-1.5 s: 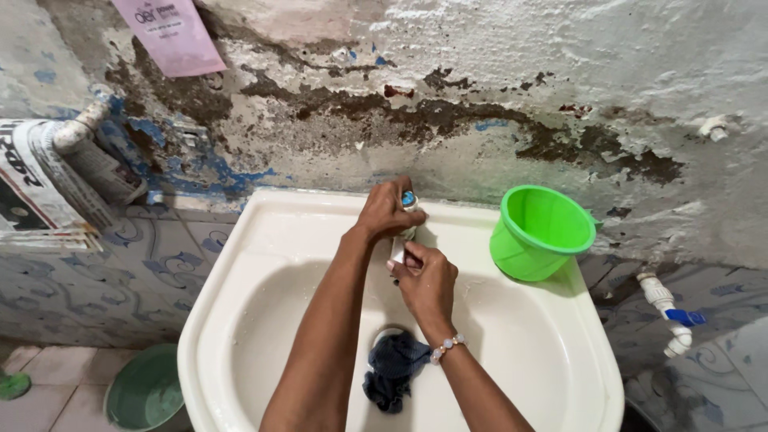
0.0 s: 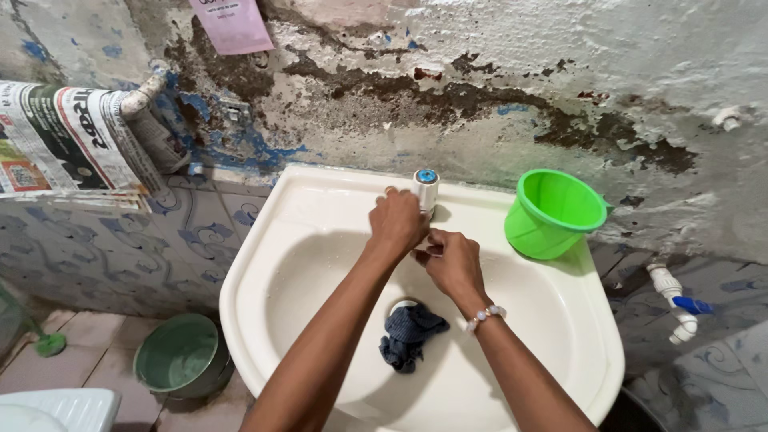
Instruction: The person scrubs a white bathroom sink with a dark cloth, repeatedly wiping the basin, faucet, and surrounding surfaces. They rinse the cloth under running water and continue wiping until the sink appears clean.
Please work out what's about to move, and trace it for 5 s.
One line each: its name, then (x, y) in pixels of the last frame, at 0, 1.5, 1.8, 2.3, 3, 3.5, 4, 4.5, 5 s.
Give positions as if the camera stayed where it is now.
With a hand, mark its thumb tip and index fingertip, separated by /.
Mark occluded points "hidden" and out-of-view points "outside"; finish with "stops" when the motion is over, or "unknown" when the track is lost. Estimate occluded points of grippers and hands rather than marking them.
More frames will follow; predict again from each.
dark blue cloth: (409, 335) (409, 335) (409, 335) (409, 335) (411, 344) (424, 324) (437, 291) (422, 283) (421, 274)
left hand: (425, 216)/(408, 204) (397, 280)/(399, 279) (396, 273)/(392, 265) (446, 205)/(429, 172) (423, 345)/(431, 313) (428, 322)/(435, 306) (428, 261)/(447, 258) (439, 261)/(437, 262) (439, 253)/(435, 274)
right hand: (416, 253)/(421, 243) (427, 296)/(435, 281) (424, 292)/(438, 279) (419, 260)/(421, 244) (444, 319)/(454, 296) (442, 285)/(440, 284) (452, 263)/(436, 264) (438, 266)/(439, 266) (435, 266)/(442, 265)

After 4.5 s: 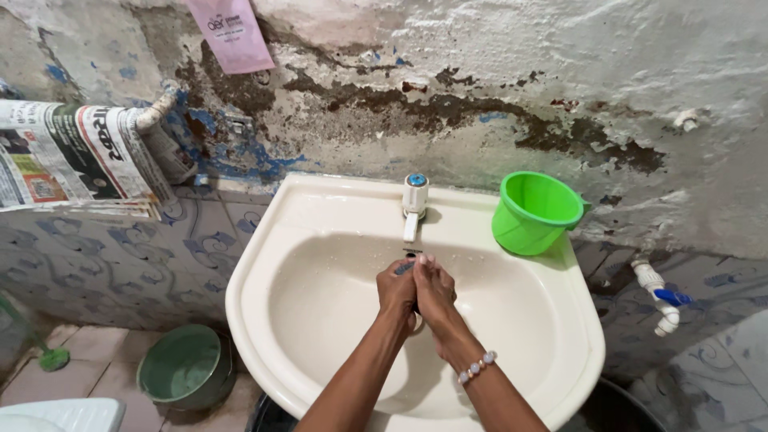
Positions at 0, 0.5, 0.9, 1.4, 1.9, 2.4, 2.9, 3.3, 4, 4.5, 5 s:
dark blue cloth: (409, 281) (408, 272) (406, 274) (420, 282) (401, 287) (400, 275) (399, 274) (398, 275) (396, 279) stops
left hand: (425, 260)/(424, 262) (424, 251)/(420, 272) (422, 258)/(415, 273) (410, 253)/(419, 257) (415, 269)/(403, 260) (414, 244)/(416, 272) (410, 256)/(409, 266) (410, 261)/(410, 273) (408, 267)/(406, 275) (408, 268)/(408, 276) (408, 272)/(401, 281)
right hand: (422, 262)/(425, 265) (418, 261)/(428, 264) (423, 262)/(419, 271) (424, 273)/(432, 261) (412, 296)/(423, 274) (405, 302)/(415, 264) (410, 293)/(406, 268) (411, 291)/(399, 285) (407, 302)/(405, 291) (415, 313)/(414, 296) (418, 341)/(428, 301)

